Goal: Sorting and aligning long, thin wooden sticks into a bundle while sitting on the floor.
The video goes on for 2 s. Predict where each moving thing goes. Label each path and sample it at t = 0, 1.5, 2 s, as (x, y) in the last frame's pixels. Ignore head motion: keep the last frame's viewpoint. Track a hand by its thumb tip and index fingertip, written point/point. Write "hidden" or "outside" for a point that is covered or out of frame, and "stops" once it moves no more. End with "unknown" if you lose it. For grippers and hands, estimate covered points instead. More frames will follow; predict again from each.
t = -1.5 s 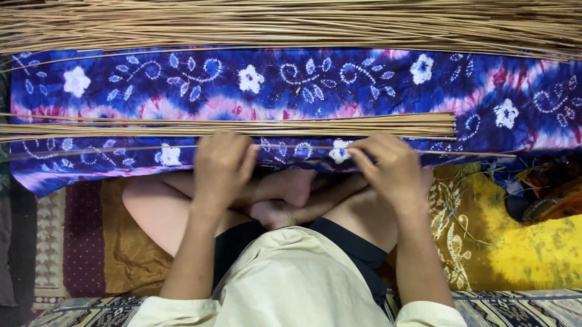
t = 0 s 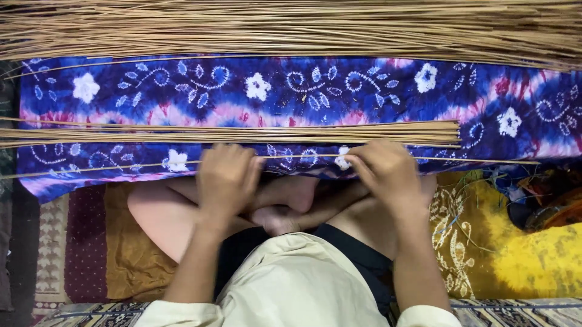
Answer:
long thin wooden stick: (277, 157) (257, 148) hidden
left hand: (258, 155)/(252, 159) (240, 147)/(231, 148) (228, 133)/(223, 135)
right hand: (349, 155)/(350, 155) (352, 148)/(352, 148) (403, 130)/(401, 129)

